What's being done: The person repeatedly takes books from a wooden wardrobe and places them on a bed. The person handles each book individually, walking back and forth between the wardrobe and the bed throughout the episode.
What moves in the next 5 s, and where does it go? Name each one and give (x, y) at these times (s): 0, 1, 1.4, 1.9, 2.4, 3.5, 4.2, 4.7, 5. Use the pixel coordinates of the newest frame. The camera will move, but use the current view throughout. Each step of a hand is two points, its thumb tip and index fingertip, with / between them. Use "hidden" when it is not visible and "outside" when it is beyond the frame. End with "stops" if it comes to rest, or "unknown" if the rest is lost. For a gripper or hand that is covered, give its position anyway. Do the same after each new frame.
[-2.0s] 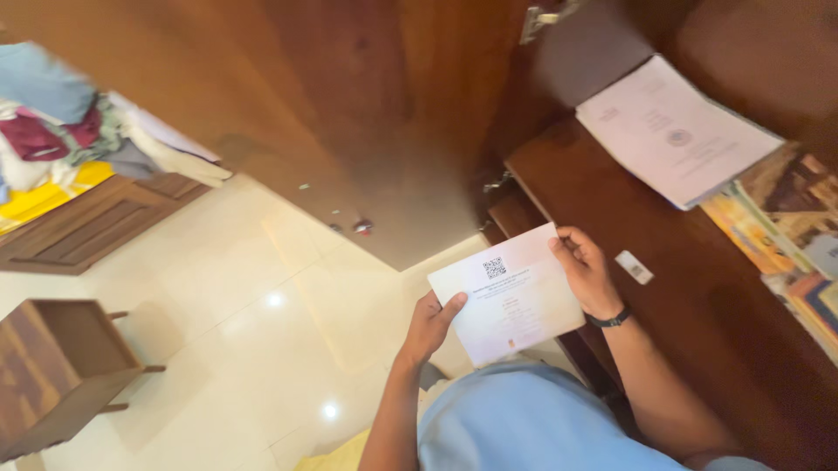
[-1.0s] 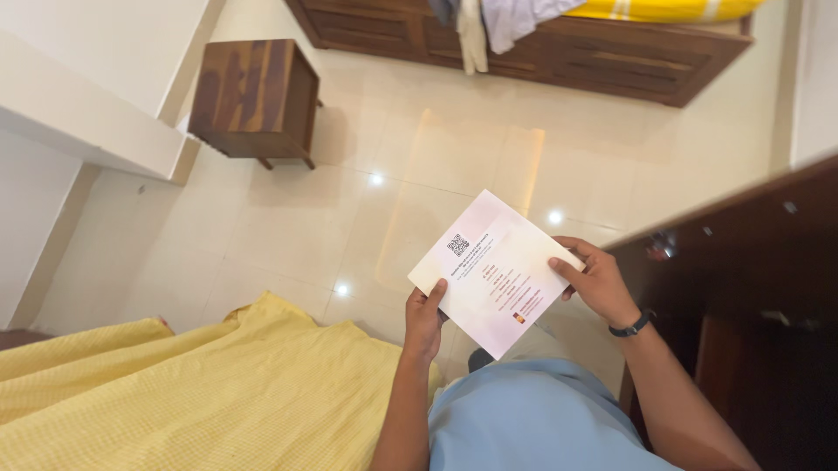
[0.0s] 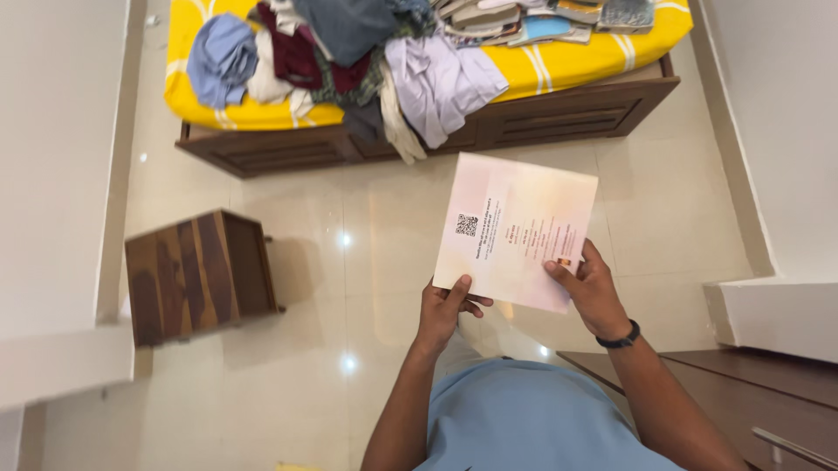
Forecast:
pale pink card with QR code: (516, 232) (540, 68) (562, 31) outside outside outside hidden hidden hidden
left hand: (466, 275)/(475, 272) (507, 59)/(507, 64) (525, 22)/(528, 26) outside outside (624, 116)/(623, 127) (560, 314)/(556, 322) outside outside
right hand: (550, 265)/(555, 240) (574, 66)/(578, 67) (609, 11)/(613, 13) outside outside (618, 157)/(621, 158) (524, 352)/(531, 352) outside outside

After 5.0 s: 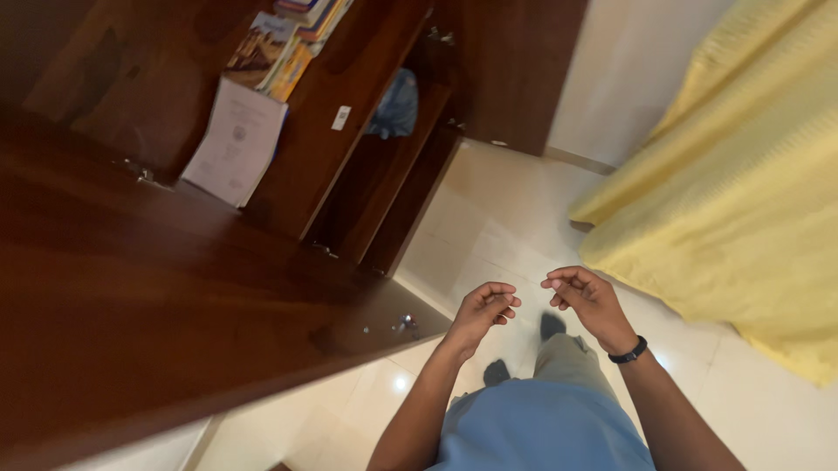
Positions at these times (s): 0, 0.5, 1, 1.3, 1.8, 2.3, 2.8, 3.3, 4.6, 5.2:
white spiral-bound university practical file: (236, 140) (236, 140) (236, 140) (236, 140) (236, 140) (231, 133) (226, 126) (244, 105) (536, 239) (636, 427)
left hand: (507, 297)/(513, 293) (492, 207)/(495, 205) (428, 168)/(429, 166) (370, 184)/(370, 183) (342, 210)/(342, 208) (328, 172)/(328, 174) (367, 173)/(364, 176) (366, 162)/(362, 164) (636, 253)/(610, 295) (705, 394)/(706, 422)
right hand: (557, 283)/(549, 278) (530, 175)/(522, 176) (453, 133)/(448, 136) (390, 133)/(387, 137) (322, 126)/(316, 124) (277, 114)/(279, 123) (267, 115)/(272, 128) (283, 94)/(280, 104) (399, 237)/(426, 284) (576, 394)/(565, 412)

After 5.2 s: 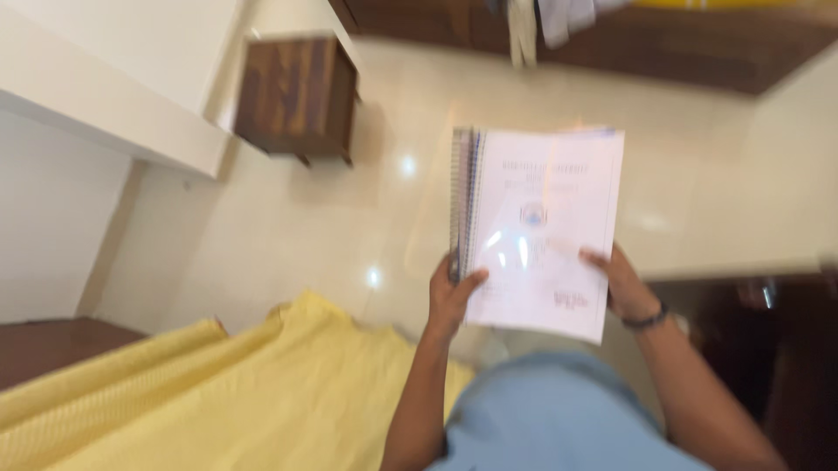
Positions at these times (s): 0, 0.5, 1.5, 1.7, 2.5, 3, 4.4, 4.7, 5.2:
white spiral-bound university practical file: (541, 232) (488, 115) (531, 7) outside outside outside outside outside outside
SRG Graphics spiral notebook: (462, 203) (414, 134) (459, 21) outside outside outside outside stops
left hand: (485, 271)/(471, 249) (423, 156)/(416, 144) (444, 1)/outside outside outside outside outside outside outside
right hand: (583, 245)/(569, 227) (506, 150)/(518, 128) (546, 20)/(554, 15) outside outside outside outside outside outside

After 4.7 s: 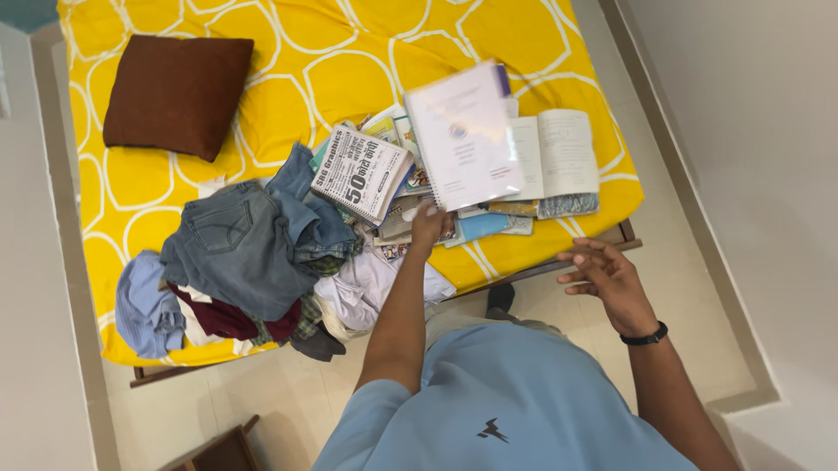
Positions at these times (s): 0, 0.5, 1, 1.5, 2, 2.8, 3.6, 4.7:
white spiral-bound university practical file: (463, 135) (462, 155) (462, 155) (462, 155) (462, 155) hidden hidden hidden
left hand: (454, 212)/(446, 206) (479, 306)/(480, 295) (461, 394)/(474, 388) outside outside outside outside outside
right hand: (580, 261)/(575, 242) (544, 311)/(542, 296) (517, 456)/(523, 440) outside outside outside outside outside

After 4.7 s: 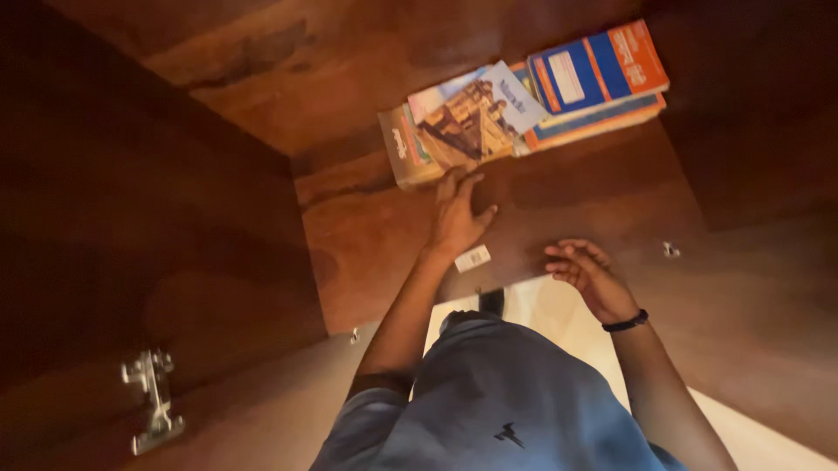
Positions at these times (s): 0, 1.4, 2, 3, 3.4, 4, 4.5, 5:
Mandu paperback book: (479, 119) (526, 327) outside outside outside outside outside outside
left hand: (494, 207)/(481, 173) (550, 353)/(556, 330) outside outside outside outside outside outside
right hand: (574, 251)/(563, 244) (572, 345)/(569, 304) outside outside outside outside outside outside

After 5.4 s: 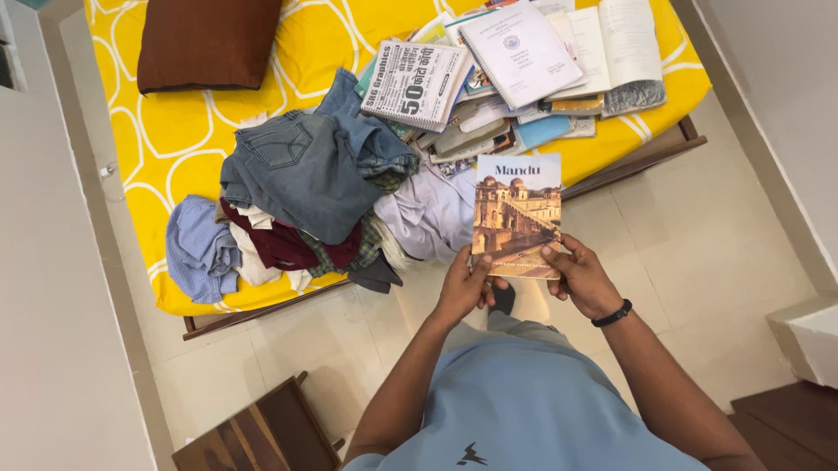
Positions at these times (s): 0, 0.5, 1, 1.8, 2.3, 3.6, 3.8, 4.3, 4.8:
Mandu paperback book: (517, 216) (475, 130) outside (460, 52) (460, 52) hidden hidden hidden hidden
left hand: (487, 256)/(489, 251) (460, 166)/(459, 161) (409, 28)/(412, 24) (519, 236)/(522, 231) (586, 337)/(596, 329) outside outside outside outside
right hand: (544, 250)/(538, 241) (546, 198)/(540, 195) (539, 139)/(531, 138) (576, 198)/(570, 194) (633, 373)/(629, 363) outside outside outside outside

